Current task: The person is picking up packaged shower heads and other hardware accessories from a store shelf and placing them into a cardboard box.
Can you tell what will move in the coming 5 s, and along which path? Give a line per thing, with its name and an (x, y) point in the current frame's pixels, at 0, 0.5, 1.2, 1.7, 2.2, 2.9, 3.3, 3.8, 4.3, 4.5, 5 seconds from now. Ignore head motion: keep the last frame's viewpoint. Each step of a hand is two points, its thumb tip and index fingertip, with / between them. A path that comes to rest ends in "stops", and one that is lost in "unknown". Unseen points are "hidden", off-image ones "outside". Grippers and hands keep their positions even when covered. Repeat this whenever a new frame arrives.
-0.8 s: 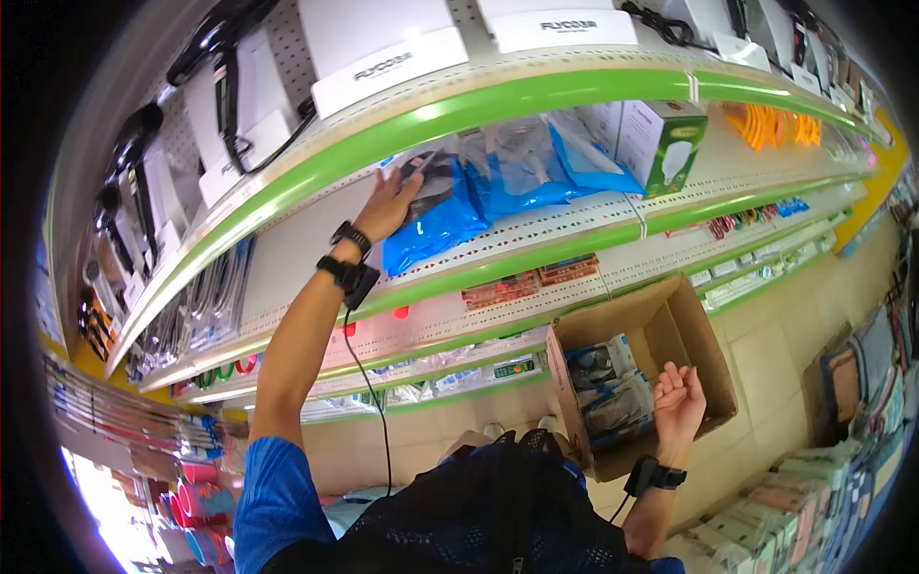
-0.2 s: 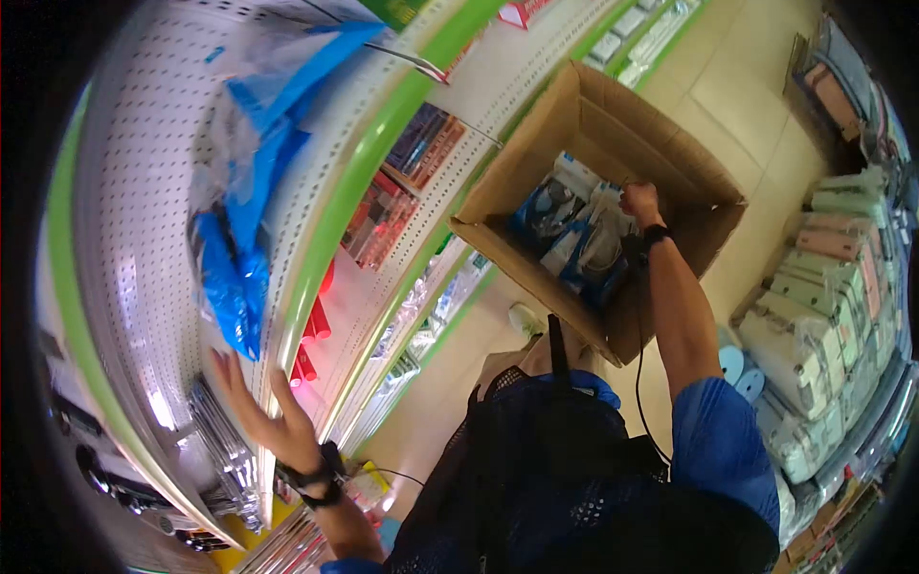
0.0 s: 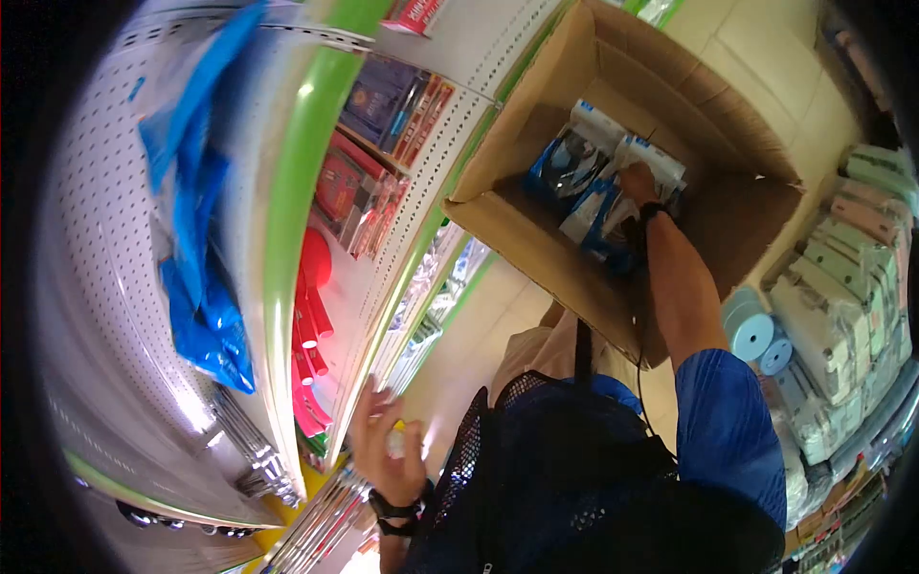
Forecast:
black shower head in blue and white bag: (572, 155) (572, 155) (569, 163) (571, 162) (567, 180) (385, 496) (316, 461) (208, 352) (216, 349) (213, 368) (209, 363)
left hand: (404, 422)/(388, 398) (478, 384)/(468, 364) (485, 385)/(477, 367) (499, 389)/(490, 367) (476, 414)/(453, 378) (396, 505)/(379, 445) (300, 496)/(288, 462) (185, 389)/(189, 374) (222, 381)/(209, 347) (258, 403)/(209, 367) (259, 385)/(207, 362)
right hand: (623, 166)/(624, 168) (601, 127)/(607, 114) (603, 128)/(614, 116) (586, 128)/(587, 112) (582, 211)/(579, 195) (329, 558)/(322, 506) (265, 473)/(277, 470) (437, 416)/(430, 416) (477, 392)/(468, 393) (511, 353)/(504, 357) (590, 318)/(592, 316)

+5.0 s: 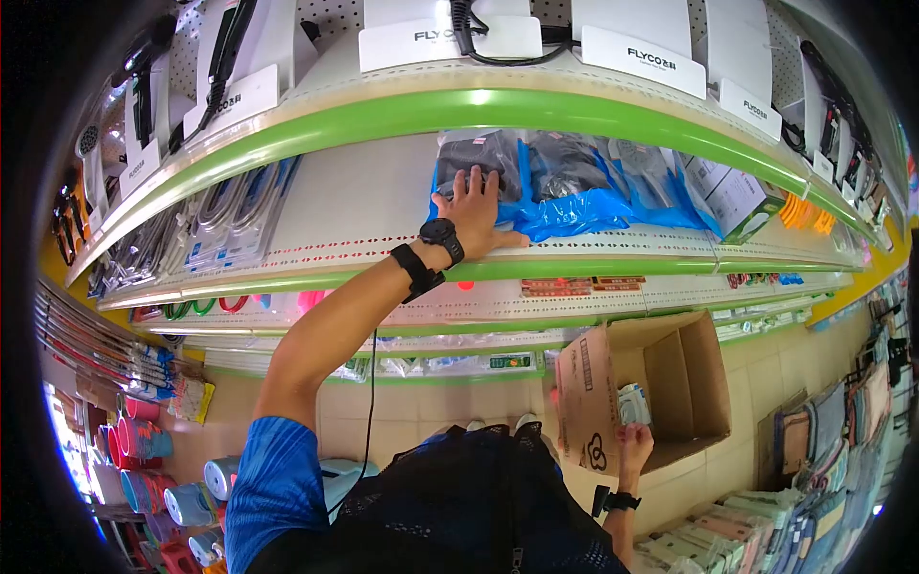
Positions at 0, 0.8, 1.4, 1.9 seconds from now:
black shower head in blue and white bag: (478, 172) (474, 178) (482, 191) (482, 191)
left hand: (524, 247)/(491, 173) (537, 235)/(506, 170) (583, 358)/(597, 335) (550, 407)/(555, 395)
right hand: (631, 424)/(627, 427) (631, 419)/(626, 423) (694, 387)/(691, 391) (615, 427)/(617, 427)

